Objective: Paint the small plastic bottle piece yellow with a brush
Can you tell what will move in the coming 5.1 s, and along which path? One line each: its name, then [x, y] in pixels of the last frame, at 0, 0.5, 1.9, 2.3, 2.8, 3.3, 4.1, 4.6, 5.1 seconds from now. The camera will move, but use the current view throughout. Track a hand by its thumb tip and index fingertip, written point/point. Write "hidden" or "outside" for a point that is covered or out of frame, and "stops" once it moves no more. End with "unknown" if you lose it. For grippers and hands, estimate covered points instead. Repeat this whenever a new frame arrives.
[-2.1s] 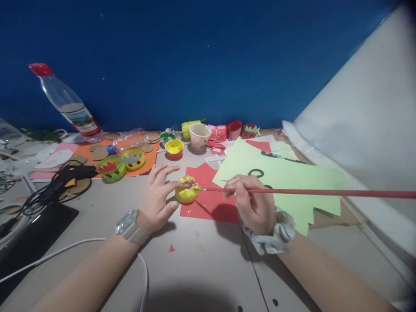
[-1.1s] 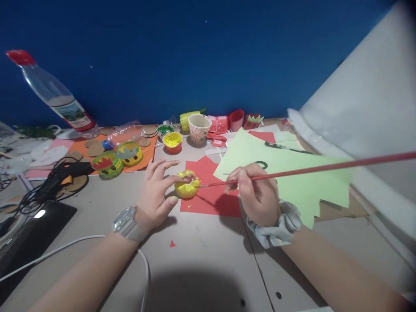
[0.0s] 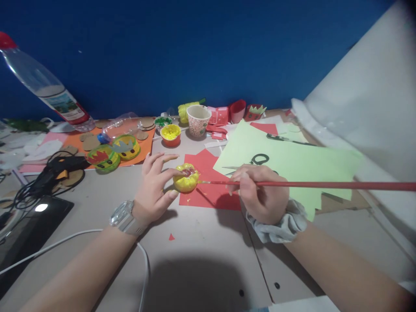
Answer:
long red paintbrush: [292, 185] [290, 182] [278, 185] [273, 189] [268, 183] [277, 175] [283, 171] [283, 188] [283, 182]
right hand: [237, 181]/[239, 189] [231, 181]/[237, 192] [232, 183]/[231, 187] [234, 185]/[229, 191] [232, 183]/[231, 190] [232, 176]/[234, 184] [241, 170]/[239, 179] [232, 183]/[235, 193] [234, 179]/[235, 188]

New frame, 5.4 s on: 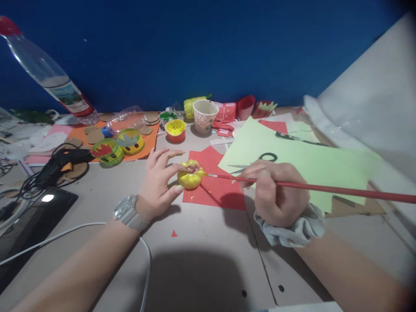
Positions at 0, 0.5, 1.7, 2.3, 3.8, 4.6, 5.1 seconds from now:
long red paintbrush: [299, 185] [306, 182] [303, 148] [276, 145] [262, 140] [256, 140] [265, 143]
right hand: [254, 177]/[249, 187] [252, 173]/[250, 183] [264, 147]/[254, 158] [256, 143]/[250, 154] [245, 138]/[241, 148] [243, 138]/[241, 149] [250, 141]/[246, 151]

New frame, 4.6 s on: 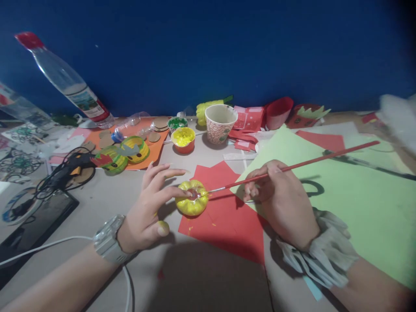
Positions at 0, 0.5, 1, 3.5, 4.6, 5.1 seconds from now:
long red paintbrush: [289, 168] [306, 177] [311, 190] [275, 227] [289, 216] [290, 219]
right hand: [268, 161]/[263, 177] [278, 169]/[270, 183] [299, 176]/[290, 190] [263, 227]/[253, 228] [270, 204]/[258, 208] [271, 207]/[257, 213]

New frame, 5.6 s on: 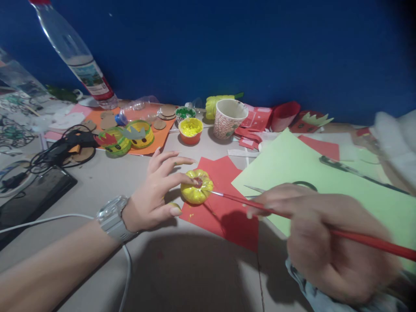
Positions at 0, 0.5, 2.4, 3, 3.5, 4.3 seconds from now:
long red paintbrush: [312, 225] [323, 226] hidden [349, 170] [295, 162] [290, 170]

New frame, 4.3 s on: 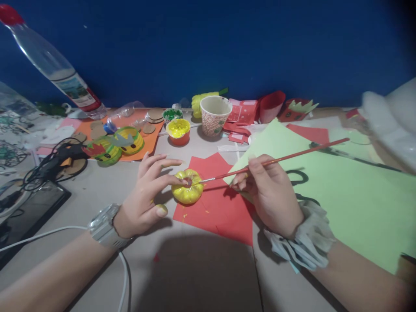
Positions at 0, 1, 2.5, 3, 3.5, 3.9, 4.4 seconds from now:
long red paintbrush: [273, 161] [277, 164] [291, 164] [293, 164] [294, 163] [290, 180] [286, 170]
right hand: [250, 157]/[254, 169] [256, 158]/[259, 172] [259, 159]/[258, 169] [260, 158]/[259, 169] [252, 162]/[251, 173] [245, 177]/[241, 181] [248, 170]/[249, 179]

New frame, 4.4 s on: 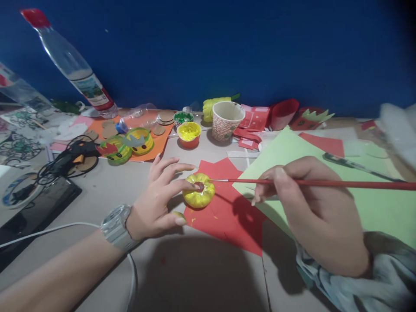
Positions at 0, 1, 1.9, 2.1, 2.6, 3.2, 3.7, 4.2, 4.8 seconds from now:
long red paintbrush: [309, 183] [316, 164] [313, 162] [317, 162] [323, 159] [320, 160] [316, 163] [324, 164] [374, 225]
left hand: [190, 221]/[198, 190] [190, 220]/[198, 191] [194, 212]/[191, 189] [193, 209]/[194, 189] [192, 214]/[194, 191] [188, 214]/[193, 190] [191, 215]/[195, 190] [197, 222]/[196, 187] [201, 236]/[198, 192]
right hand: [266, 180]/[267, 189] [276, 163]/[278, 176] [269, 165]/[277, 174] [266, 165]/[273, 174] [266, 165]/[276, 173] [267, 166]/[274, 174] [269, 162]/[274, 175] [267, 164]/[270, 176] [263, 202]/[260, 213]

